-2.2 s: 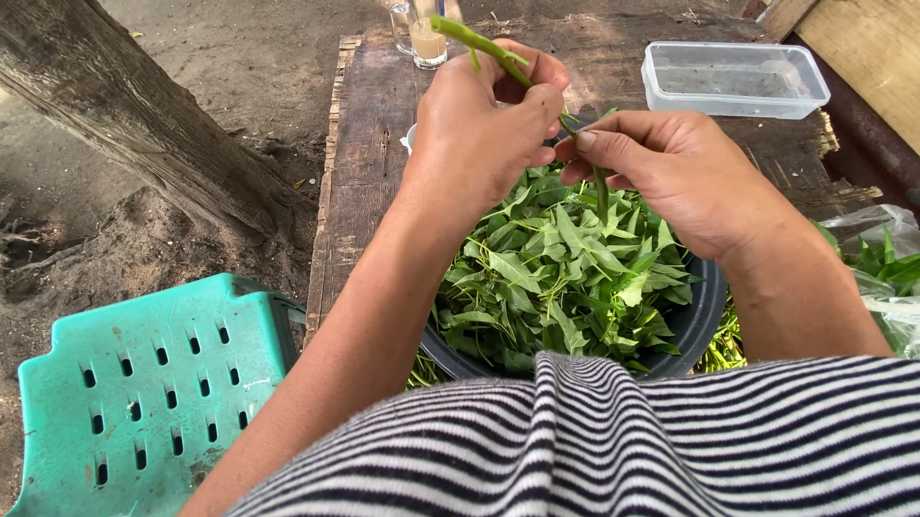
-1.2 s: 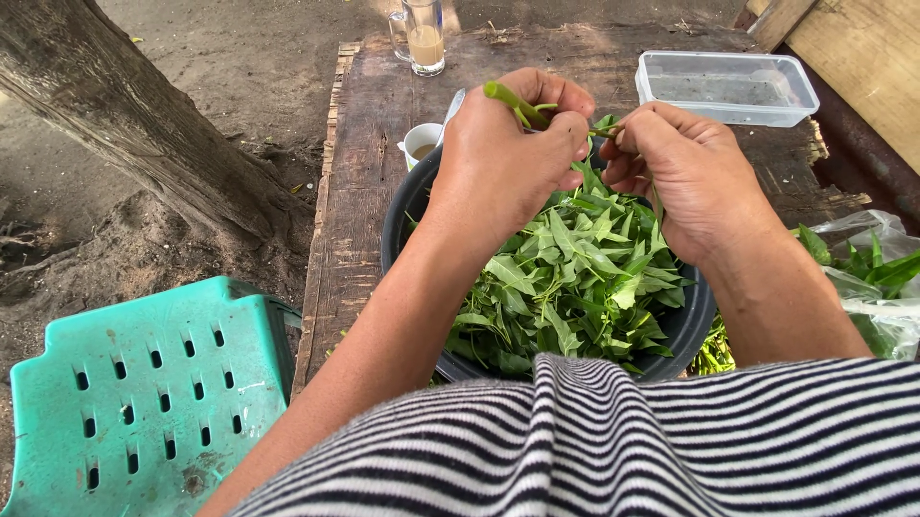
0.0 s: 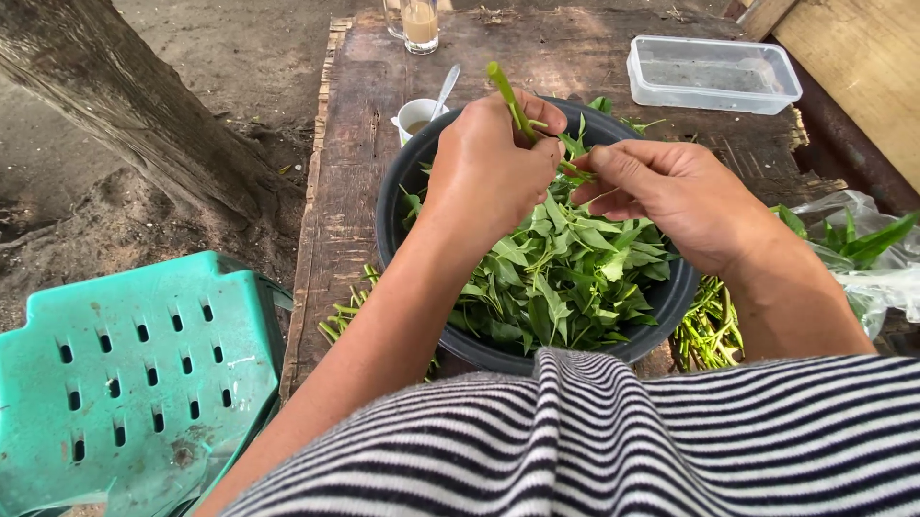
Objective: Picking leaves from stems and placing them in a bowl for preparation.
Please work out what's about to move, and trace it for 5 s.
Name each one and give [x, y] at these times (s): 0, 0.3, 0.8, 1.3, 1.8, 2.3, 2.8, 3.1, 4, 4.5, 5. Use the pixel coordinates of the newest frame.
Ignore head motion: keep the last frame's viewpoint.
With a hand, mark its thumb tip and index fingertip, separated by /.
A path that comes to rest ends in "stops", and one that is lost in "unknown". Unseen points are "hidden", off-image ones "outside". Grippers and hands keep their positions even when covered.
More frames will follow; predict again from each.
water spinach stem: [535, 135] [551, 150] [600, 187] [691, 183] hidden hidden hidden hidden hidden hidden hidden
water spinach stem: hidden hidden hidden hidden hidden hidden hidden hidden [910, 168] [643, 165] [526, 163]
clear plastic bag of greens: [857, 256] [857, 256] [857, 256] [857, 256] [857, 256] [857, 256] [857, 256] [870, 284] [849, 292] stops
left hand: [554, 144]/[553, 131] [565, 157]/[562, 143] [585, 171]/[579, 164] [605, 181]/[599, 175] [637, 226]/[627, 224] [643, 305]/[616, 278] [656, 303]/[620, 293] [639, 303]/[614, 296] [607, 316]/[599, 290] [589, 197]/[583, 216] [502, 186]/[499, 181]
right hand: [603, 156]/[575, 168] [600, 185]/[587, 193] [656, 212]/[647, 222] [730, 240]/[719, 249] [738, 280]/[731, 285] [699, 299]/[688, 306] [838, 187]/[818, 182] [783, 268]/[790, 262] [918, 143]/[907, 135] [676, 146]/[670, 138] [682, 90]/[681, 101]

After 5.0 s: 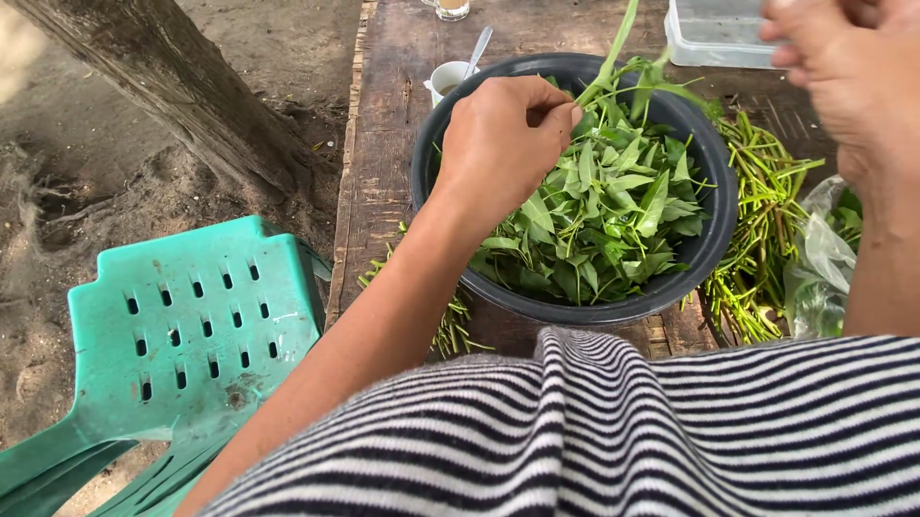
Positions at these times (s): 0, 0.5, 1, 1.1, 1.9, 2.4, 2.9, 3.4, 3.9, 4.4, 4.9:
water spinach stem: [601, 86] [619, 109] [641, 109] [640, 111] [649, 88] [663, 95] [656, 78] [662, 91] [655, 88] [606, 58] [604, 72]
left hand: [576, 111]/[570, 110] [612, 114]/[602, 109] [631, 74]/[618, 78] [626, 73]/[613, 78] [647, 76]/[621, 75] [666, 63]/[641, 78] [656, 69]/[633, 73] [675, 54]/[649, 39] [664, 73]/[649, 69] [617, 66]/[613, 56] [602, 57]/[592, 29]
right hand: outside/[774, 13] [638, 122]/[639, 99] [710, 43]/[705, 52] [729, 28]/[720, 40] [652, 94]/[661, 99] [672, 92]/[664, 93] [722, 75]/[714, 73] [676, 103]/[665, 108] [671, 98]/[666, 106] [722, 69]/[719, 83] [694, 83]/[688, 89]

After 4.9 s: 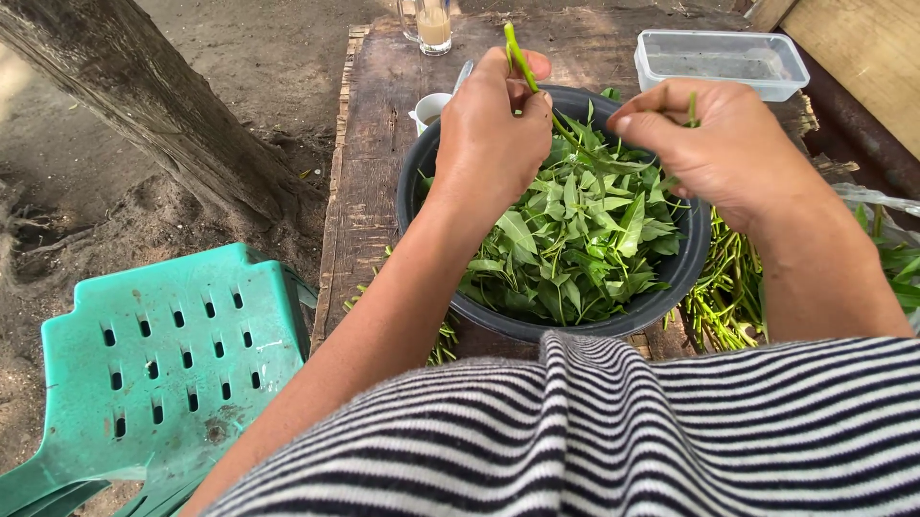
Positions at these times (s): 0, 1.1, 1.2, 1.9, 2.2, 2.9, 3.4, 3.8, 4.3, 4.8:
water spinach stem: [548, 109] [572, 108] [581, 111] [591, 98] [599, 83] [579, 119] [567, 106] [561, 112] [590, 122] [626, 128]
left hand: [544, 96]/[534, 70] [584, 94]/[563, 103] [590, 95]/[575, 113] [598, 86]/[576, 97] [601, 71]/[580, 85] [582, 114]/[573, 117] [577, 107]/[561, 108] [587, 115]/[559, 133] [619, 126]/[586, 146] [644, 142]/[610, 168]
right hand: [628, 120]/[625, 125] [596, 132]/[588, 130] [602, 122]/[599, 124] [615, 131]/[590, 122] [617, 98]/[604, 101] [597, 128]/[587, 133] [607, 155]/[600, 152] [611, 175]/[600, 139] [625, 152]/[607, 144] [647, 152]/[640, 154]

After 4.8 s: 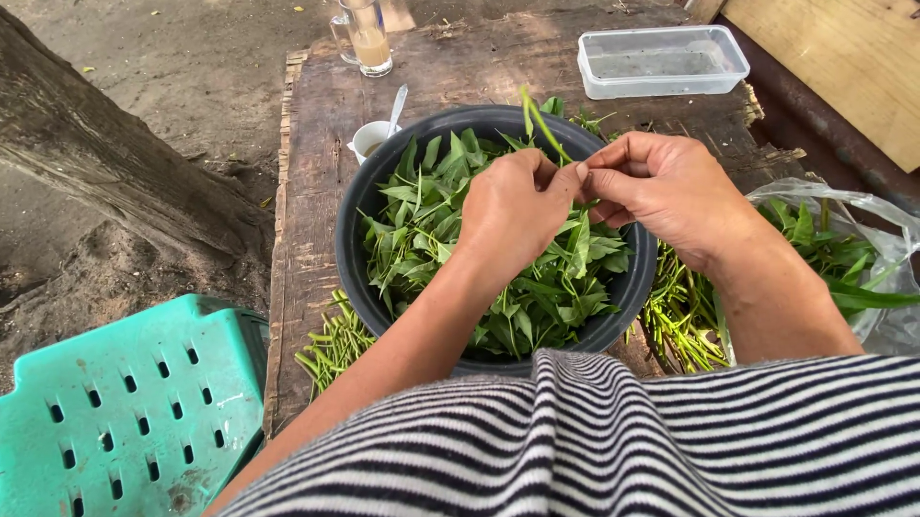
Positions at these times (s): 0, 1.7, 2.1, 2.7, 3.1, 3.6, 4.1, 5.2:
water spinach stem: hidden [877, 212] [860, 32] [600, 218] [600, 200] [522, 256] [498, 274] [604, 235]
clear plastic bag of greens: [831, 261] [833, 265] [919, 278] stops
left hand: [581, 167]/[554, 192] [589, 283]/[576, 221] [583, 315]/[571, 254] [592, 331]/[577, 279] [605, 232]/[561, 195] [500, 269]/[506, 260] [513, 287]/[519, 288] [594, 220]/[585, 226]
right hand: [587, 177]/[582, 177] [836, 224]/[845, 237] [915, 16]/[887, 21] [611, 203]/[598, 207] [618, 192]/[606, 191] [578, 230]/[563, 245] [509, 270]/[503, 247] [618, 226]/[612, 224]

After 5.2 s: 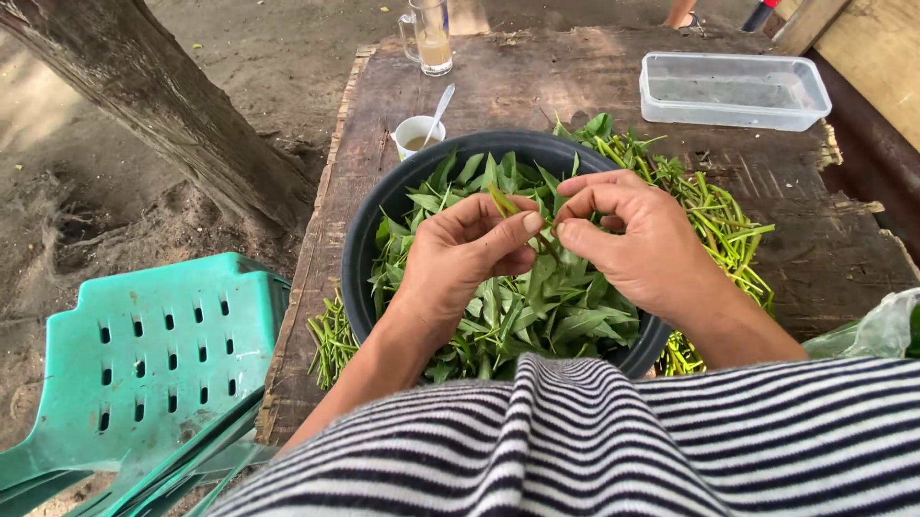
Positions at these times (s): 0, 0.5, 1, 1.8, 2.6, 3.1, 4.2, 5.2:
water spinach stem: [543, 238] [522, 221] [506, 196] [522, 201] [517, 228] [531, 194] [512, 197] [518, 194]
left hand: [527, 220]/[523, 226] [505, 192]/[509, 189] [490, 156]/[489, 153] [529, 176]/[508, 175] [498, 160]/[492, 172] [506, 135]/[513, 139] [509, 170]/[519, 170] [505, 166]/[514, 173]
right hand: [563, 233]/[560, 230] [567, 207]/[556, 204] [526, 212]/[523, 199] [533, 200]/[526, 211] [611, 162]/[593, 180] [543, 200]/[534, 200] [537, 217]/[532, 214] [551, 202]/[542, 213]

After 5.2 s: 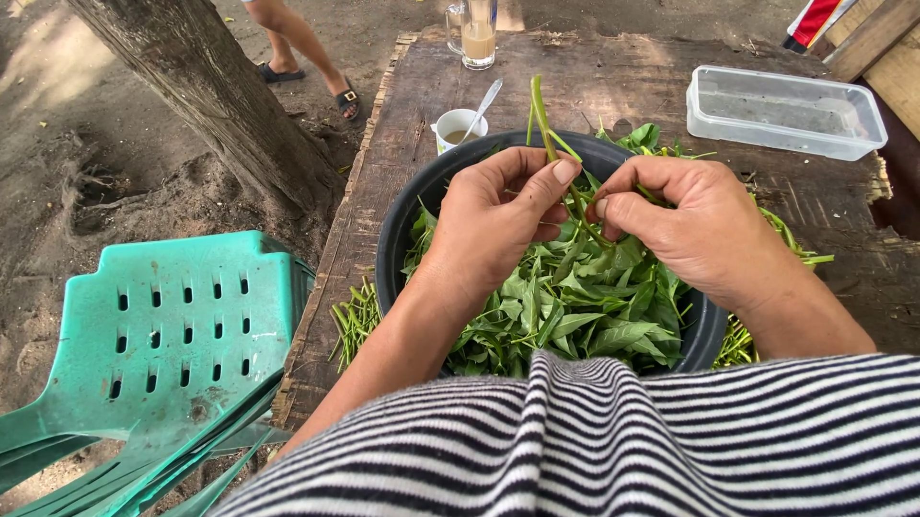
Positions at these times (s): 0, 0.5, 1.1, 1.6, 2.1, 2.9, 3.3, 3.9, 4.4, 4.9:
water spinach stem: [574, 194] [555, 175] [562, 176] [559, 188] [568, 192] [512, 139] [535, 145] [556, 151] [569, 145] [547, 139]
left hand: [567, 165]/[571, 173] [542, 141]/[546, 148] [569, 159]/[560, 156] [570, 152]/[556, 161] [570, 161]/[556, 175] [472, 96]/[481, 114] [505, 108]/[513, 120] [530, 109]/[533, 120] [536, 122]/[541, 124] [522, 115]/[529, 122]
right hand: [606, 205]/[595, 215] [674, 164]/[665, 173] [567, 207]/[567, 194] [579, 184]/[572, 191] [598, 187]/[590, 198] [614, 179]/[610, 170] [607, 158]/[595, 146] [605, 173]/[598, 181] [628, 153]/[625, 161] [660, 146]/[663, 156]

